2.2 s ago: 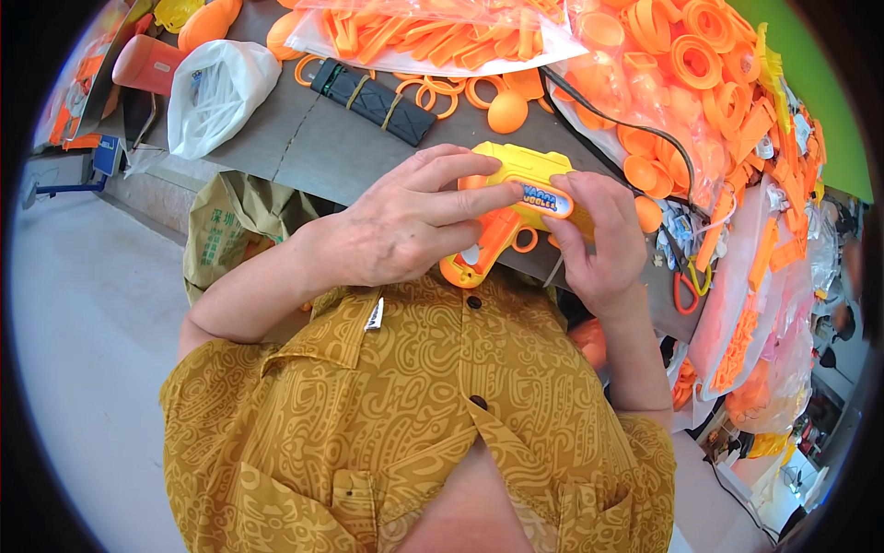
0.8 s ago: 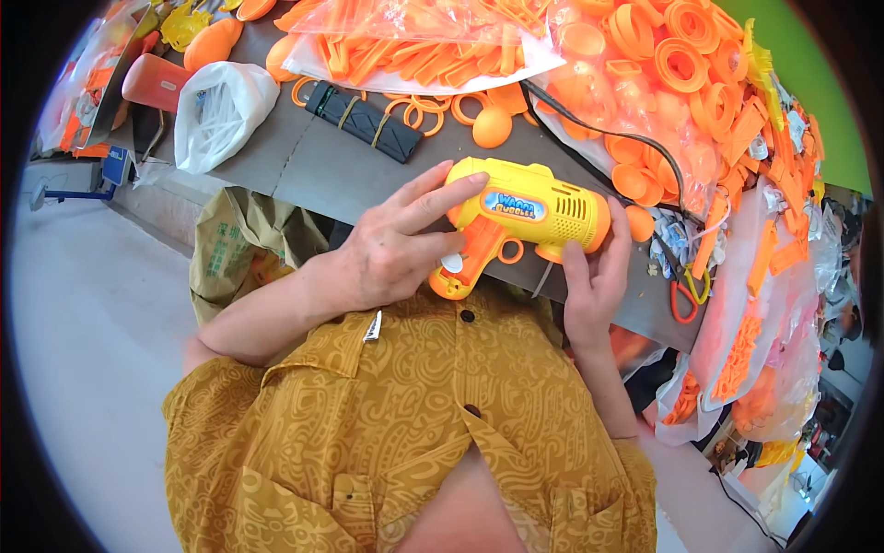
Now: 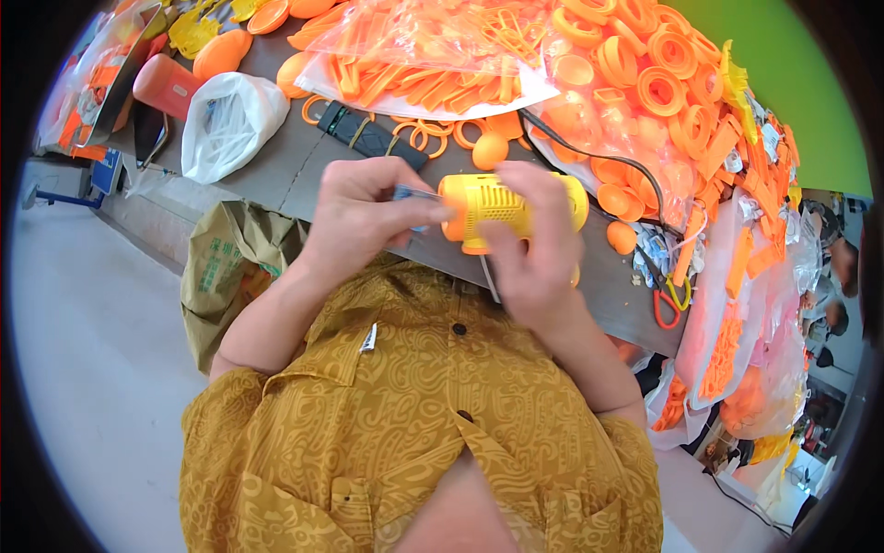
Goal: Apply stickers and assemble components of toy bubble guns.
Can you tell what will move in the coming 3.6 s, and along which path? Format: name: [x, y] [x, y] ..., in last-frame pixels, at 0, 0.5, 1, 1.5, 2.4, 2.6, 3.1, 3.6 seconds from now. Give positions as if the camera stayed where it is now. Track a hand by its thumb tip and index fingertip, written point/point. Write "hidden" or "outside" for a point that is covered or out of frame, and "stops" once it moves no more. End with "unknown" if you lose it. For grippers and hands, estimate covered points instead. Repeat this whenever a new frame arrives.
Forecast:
yellow toy bubble gun: [514, 207] [527, 204] [527, 204] [525, 208] [525, 215] [526, 212] [542, 209] [542, 209]
blue oval logo sticker: [412, 196] [494, 226] [511, 251] [498, 265] [494, 258] [508, 262] [562, 230] [661, 199]
orange oval side plate: hidden hidden hidden hidden [537, 204] [553, 207] stops
left hand: [434, 205]/[427, 198] [500, 231]/[490, 236] [490, 251]/[491, 241] [491, 253]/[504, 243] [488, 246]/[502, 233] [505, 247]/[515, 237] [527, 238]/[527, 224] [592, 272]/[584, 270]
right hand: [468, 236]/[495, 182] [529, 221]/[520, 218] [650, 108]/[648, 90] [622, 151]/[622, 129] [545, 214]/[532, 191] [542, 221]/[529, 163] [585, 227]/[590, 204] [681, 206]/[687, 191]

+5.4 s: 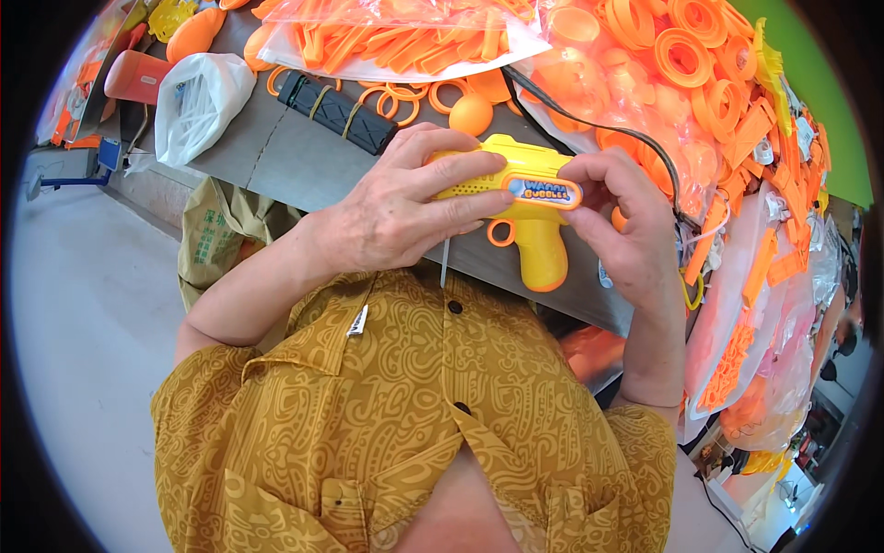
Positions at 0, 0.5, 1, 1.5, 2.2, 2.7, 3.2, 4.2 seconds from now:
blue oval logo sticker: [544, 192] [543, 193] [536, 192] [531, 188] [522, 201] [532, 205] [532, 203] [527, 200]
orange oval side plate: [547, 194] [546, 195] [537, 192] [533, 186] [519, 202] [527, 204] [525, 203] [521, 200]
left hand: [467, 221]/[509, 199] [467, 225]/[511, 197] [452, 219]/[511, 196] [451, 217]/[508, 196] [471, 234]/[503, 159] [476, 234]/[507, 157] [477, 229]/[508, 156] [483, 216]/[495, 162]
right hand: [573, 211]/[570, 180] [569, 214]/[564, 181] [566, 212]/[562, 177] [563, 187]/[571, 168] outside outside [433, 71]/[424, 58] [386, 79]/[390, 62]

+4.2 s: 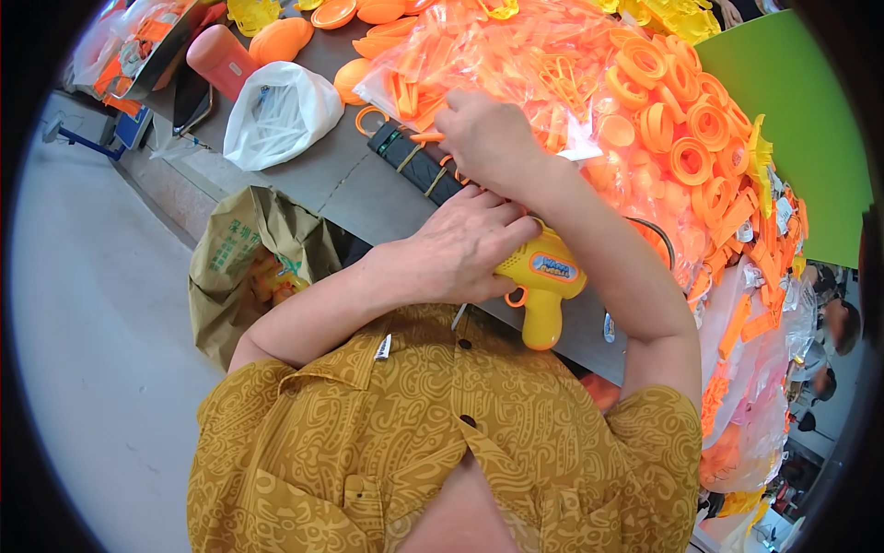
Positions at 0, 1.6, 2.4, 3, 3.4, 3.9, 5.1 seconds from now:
yellow toy bubble gun: [539, 265] [509, 280] [509, 293] [552, 294] [543, 292] [532, 289] [517, 279]
blue oval logo sticker: [554, 267] [525, 285] [535, 299] [565, 303] [566, 301] [547, 285] [547, 282]
orange oval side plate: [554, 267] [525, 285] [535, 299] [565, 303] [566, 301] [547, 285] [547, 282]
orange plastic top strip: [427, 137] [525, 235] [512, 245] [531, 251] [548, 248] hidden hidden
left hand: [514, 276]/[534, 233] [496, 293]/[523, 210] [469, 319]/[482, 214] [507, 307]/[506, 198] [508, 306]/[507, 194] [514, 254]/[514, 217] [448, 158]/[459, 145]
right hand: [445, 142]/[451, 127] [537, 260]/[530, 237] [514, 322]/[542, 226] [548, 333]/[578, 235] [561, 252]/[548, 233] [539, 238]/[538, 206] [578, 245]/[578, 226]

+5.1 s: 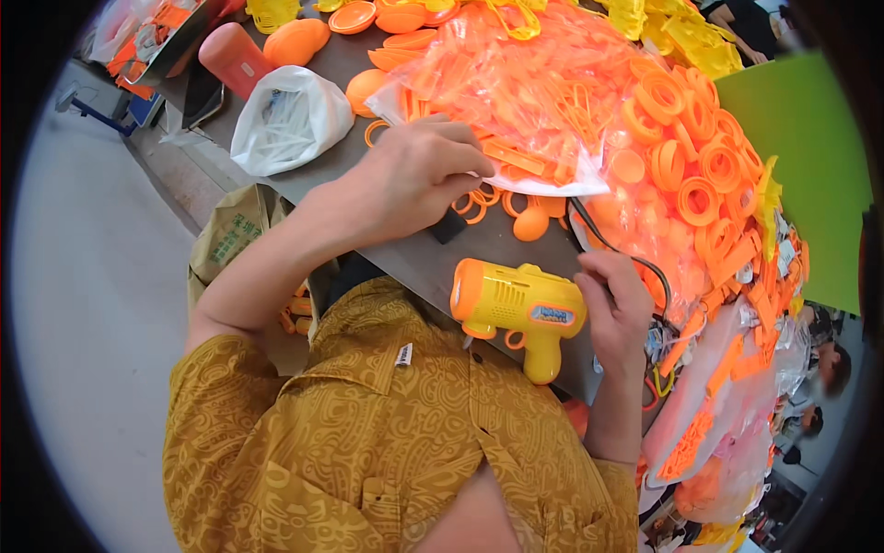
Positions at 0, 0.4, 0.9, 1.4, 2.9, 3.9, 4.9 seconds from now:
yellow toy bubble gun: [522, 304] [522, 304] [522, 304] [522, 304] [532, 329] [532, 325] [443, 292]
blue oval logo sticker: [552, 315] [552, 315] [552, 315] [552, 315] [548, 338] [551, 329] [440, 334]
orange oval side plate: [552, 315] [552, 315] [552, 315] [552, 315] [551, 339] [551, 329] [440, 334]
orange plastic top strip: hidden hidden [576, 254] [558, 246] [542, 297] [542, 292] [445, 256]
left hand: [470, 183]/[483, 172] [488, 164]/[496, 156] [542, 252]/[555, 237] [530, 253]/[545, 225] [508, 356]/[539, 285] [506, 350]/[532, 285] [400, 335]/[423, 235]
right hand: [585, 279]/[587, 261] [570, 265]/[574, 248] [585, 250]/[567, 231] [577, 257]/[571, 245] [533, 335]/[564, 297] [551, 317]/[560, 293] [467, 328]/[503, 243]

